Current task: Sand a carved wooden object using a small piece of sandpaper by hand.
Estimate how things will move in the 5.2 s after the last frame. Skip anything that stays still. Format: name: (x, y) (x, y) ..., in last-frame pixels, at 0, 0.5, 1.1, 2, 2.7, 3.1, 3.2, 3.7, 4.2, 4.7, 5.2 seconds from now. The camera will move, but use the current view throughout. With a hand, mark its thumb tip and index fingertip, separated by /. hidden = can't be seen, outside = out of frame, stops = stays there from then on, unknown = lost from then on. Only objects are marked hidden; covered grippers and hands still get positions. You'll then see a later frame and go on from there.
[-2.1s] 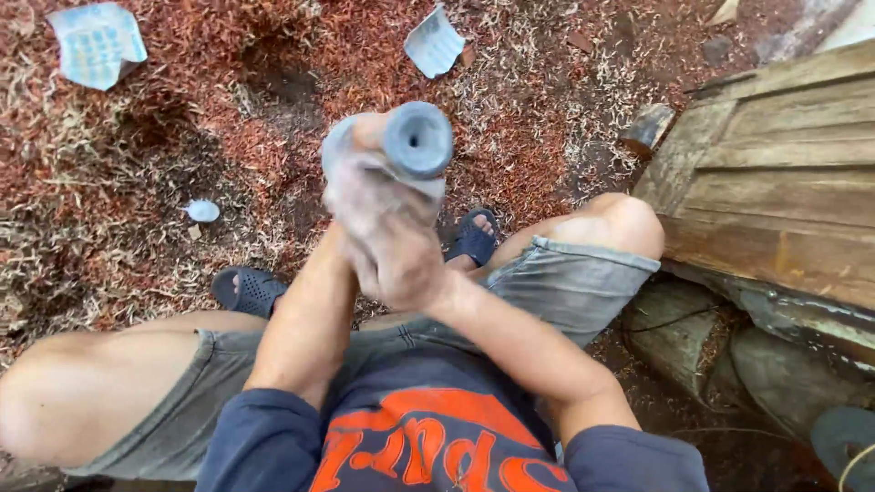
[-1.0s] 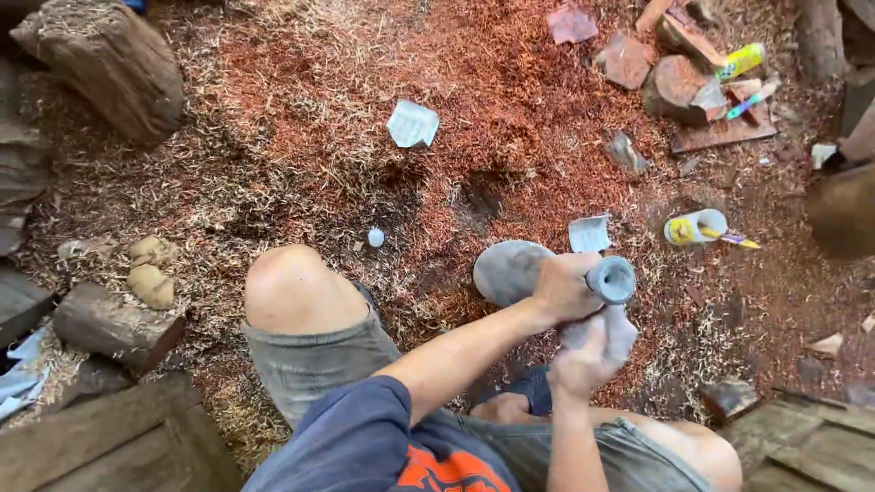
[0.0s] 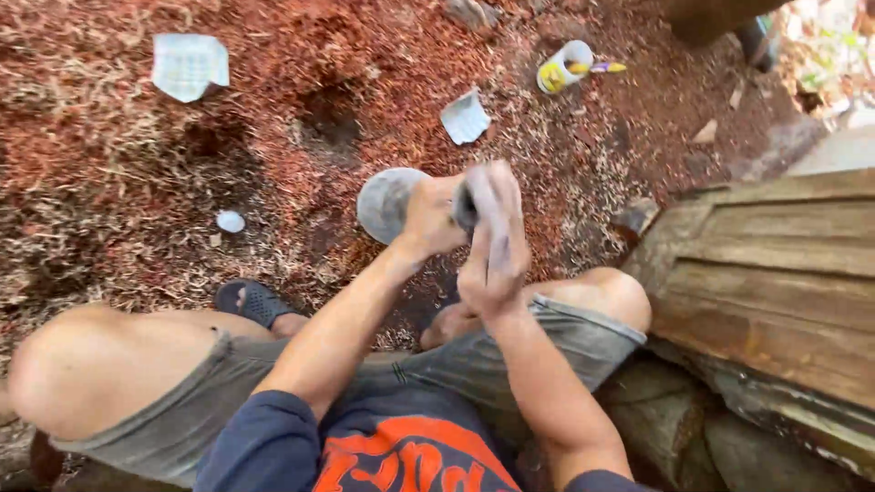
carved wooden vase: (407, 206) (409, 200) (418, 201) (424, 207) (409, 194) (404, 185) (403, 184) (413, 187) (415, 198) (412, 190) (431, 196)
worn grey sandpaper piece: (485, 212) (470, 226) (506, 195) (490, 213) (470, 191) (463, 146) (458, 134) (532, 247) (471, 154) (475, 171) (558, 194)
left hand: (482, 214)/(476, 198) (480, 199)/(473, 185) (462, 226)/(468, 203) (473, 197)/(463, 188) (472, 182)/(471, 171) (463, 167)/(450, 163) (463, 163)/(449, 160) (467, 186)/(463, 169) (477, 182)/(474, 167) (455, 173)/(449, 176) (475, 215)/(471, 194)
right hand: (482, 211)/(479, 173) (471, 232)/(470, 191) (505, 224)/(502, 179) (493, 249)/(490, 212) (472, 223)/(467, 185) (454, 197)/(451, 155) (451, 206)/(447, 164) (542, 266)/(538, 218) (479, 201)/(469, 169) (469, 223)/(462, 190) (560, 223)/(543, 177)

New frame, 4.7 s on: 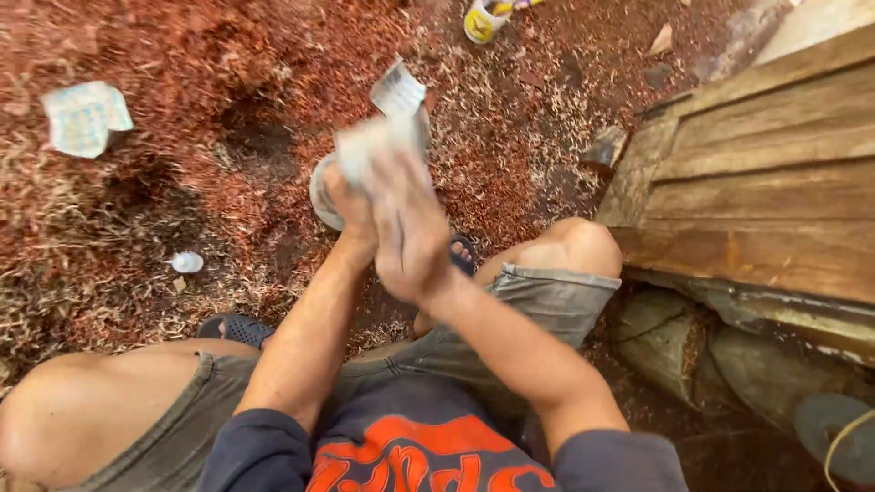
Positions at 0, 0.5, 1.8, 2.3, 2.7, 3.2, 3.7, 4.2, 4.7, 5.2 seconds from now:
carved wooden vase: (344, 184) (361, 186) (307, 180) (307, 175) (308, 175) (311, 175) (303, 179) (313, 182) (314, 181) (316, 192)
worn grey sandpaper piece: (379, 150) (464, 153) (387, 209) (340, 133) (334, 133) (373, 236) (340, 158) (346, 154) (428, 220) (331, 131)
left hand: (382, 156)/(380, 161) (411, 194)/(403, 173) (367, 140)/(337, 128) (360, 147)/(353, 141) (352, 136)/(350, 130) (356, 142)/(343, 132) (364, 162)/(358, 150) (366, 154)/(348, 141) (362, 152)/(353, 144) (364, 161)/(351, 143)
right hand: (387, 205)/(373, 173) (472, 183)/(446, 139) (425, 239)/(409, 201) (347, 183)/(327, 144) (347, 209)/(327, 173) (408, 257)/(390, 227) (340, 211)/(326, 168) (372, 222)/(354, 178) (460, 252)/(456, 213) (349, 173)/(336, 144)

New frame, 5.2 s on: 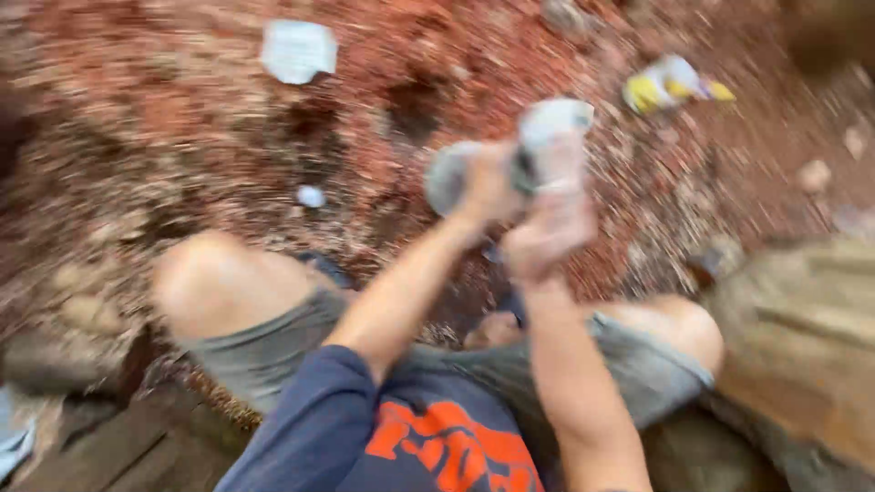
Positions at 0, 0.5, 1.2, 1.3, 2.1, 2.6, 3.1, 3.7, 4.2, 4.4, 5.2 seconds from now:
carved wooden vase: (472, 178) (488, 183) (483, 187) (482, 187) (474, 179) (487, 185) (487, 195) (477, 183) (494, 194) (500, 192) (497, 206)
worn grey sandpaper piece: (554, 137) (555, 189) (555, 164) (536, 131) (544, 164) (561, 189) (554, 196) (518, 171) (610, 278) (674, 228) (601, 249)
left hand: (529, 171)/(524, 151) (566, 167)/(554, 147) (564, 174)/(559, 160) (570, 186)/(562, 164) (570, 187)/(574, 148) (577, 186)/(582, 168) (572, 200)/(563, 173) (569, 203)/(562, 169) (576, 205)/(560, 191) (575, 210)/(562, 202) (577, 252)/(582, 229)
right hand: (551, 179)/(547, 149) (542, 221)/(544, 182) (526, 210)/(526, 177) (520, 192)/(515, 159) (535, 218)/(521, 193) (552, 240)/(540, 218) (539, 254)/(536, 221) (512, 229)/(511, 200) (605, 299)/(601, 272) (685, 277)/(684, 248) (585, 253)/(603, 237)

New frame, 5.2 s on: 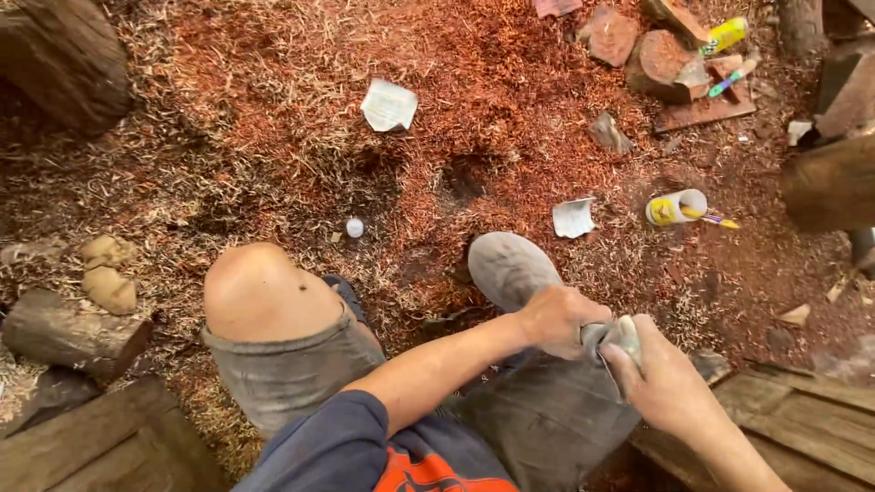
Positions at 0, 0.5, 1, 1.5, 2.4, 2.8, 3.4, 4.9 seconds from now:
carved wooden vase: (526, 284) (546, 294) (550, 303) (546, 313) (553, 316) (544, 320) (533, 314) (530, 296)
worn grey sandpaper piece: (622, 344) (620, 372) (627, 408) (630, 456) (596, 419) (592, 399) (599, 403) (610, 384)
left hand: (597, 342)/(604, 322) (603, 376)/(595, 350) (598, 389)/(597, 367) (579, 403)/(585, 392) (566, 397)/(576, 386) (586, 390)/(580, 369) (568, 399)/(589, 396) (593, 367)/(578, 343)
right hand: (608, 345)/(624, 333) (617, 375)/(635, 370) (611, 399)/(615, 396) (619, 422)/(617, 438) (626, 414)/(626, 397) (610, 389)/(632, 387) (622, 400)/(646, 400) (594, 356)/(594, 367)

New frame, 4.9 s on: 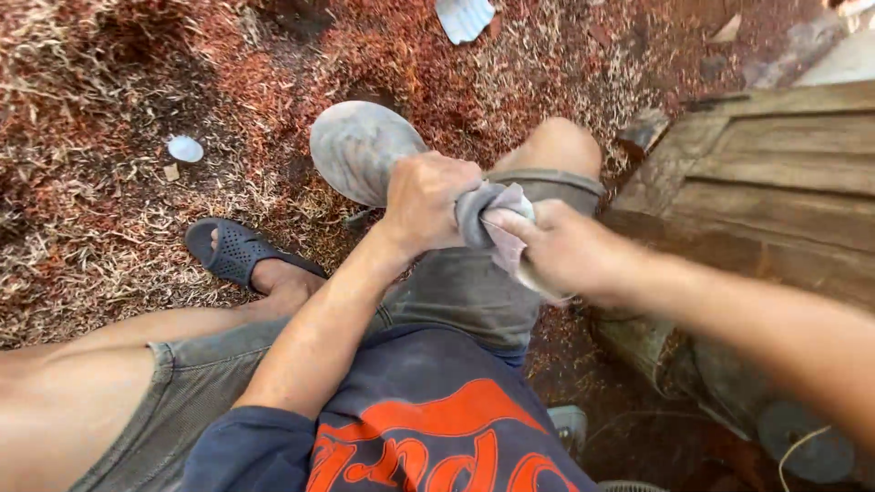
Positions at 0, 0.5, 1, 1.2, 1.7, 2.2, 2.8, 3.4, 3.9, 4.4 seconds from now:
carved wooden vase: (383, 163) (409, 176) (387, 190) (370, 178) (388, 173) (375, 189) (353, 104) (368, 121) (367, 118) (384, 126)
worn grey sandpaper piece: (511, 230) (549, 258) (511, 235) (534, 246) (559, 226) (535, 238) (481, 188) (536, 216) (527, 256) (499, 287)
left hand: (492, 210)/(463, 193) (520, 239)/(509, 223) (480, 244)/(478, 229) (485, 228)/(494, 210) (503, 219)/(509, 201) (494, 267)/(500, 251) (486, 174)/(478, 140) (484, 196)/(485, 186) (491, 195)/(485, 190) (496, 204)/(488, 197)
right hand: (481, 207)/(490, 214) (544, 244)/(552, 264) (512, 224)/(513, 213) (529, 214)/(527, 236) (528, 243)/(529, 251) (530, 246)/(530, 234) (508, 177)/(496, 159) (532, 223)/(542, 199) (515, 227)/(516, 229) (509, 252)/(490, 288)

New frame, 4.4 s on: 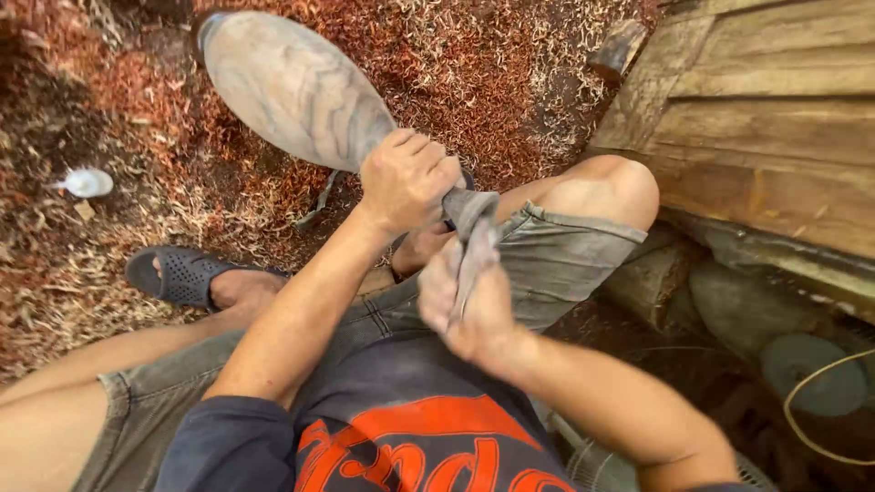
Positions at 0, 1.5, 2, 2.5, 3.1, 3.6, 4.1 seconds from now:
carved wooden vase: (314, 104) (336, 84) (331, 81) (320, 85) (309, 96) (329, 119) (322, 127)
worn grey sandpaper piece: (474, 262) (516, 219) (478, 191) (545, 116) (508, 186) (499, 189) (536, 192)
left hand: (457, 172)/(447, 166) (423, 148)/(405, 163) (424, 142)/(403, 168) (415, 141)/(395, 159) (429, 173)/(408, 149) (432, 170)/(429, 161) (446, 155)/(440, 146)
right hand: (480, 222)/(465, 265) (511, 219)/(499, 208) (458, 188)/(483, 166) (561, 118)/(526, 107) (501, 207)/(502, 184) (525, 210)/(500, 186) (526, 194)/(515, 197)

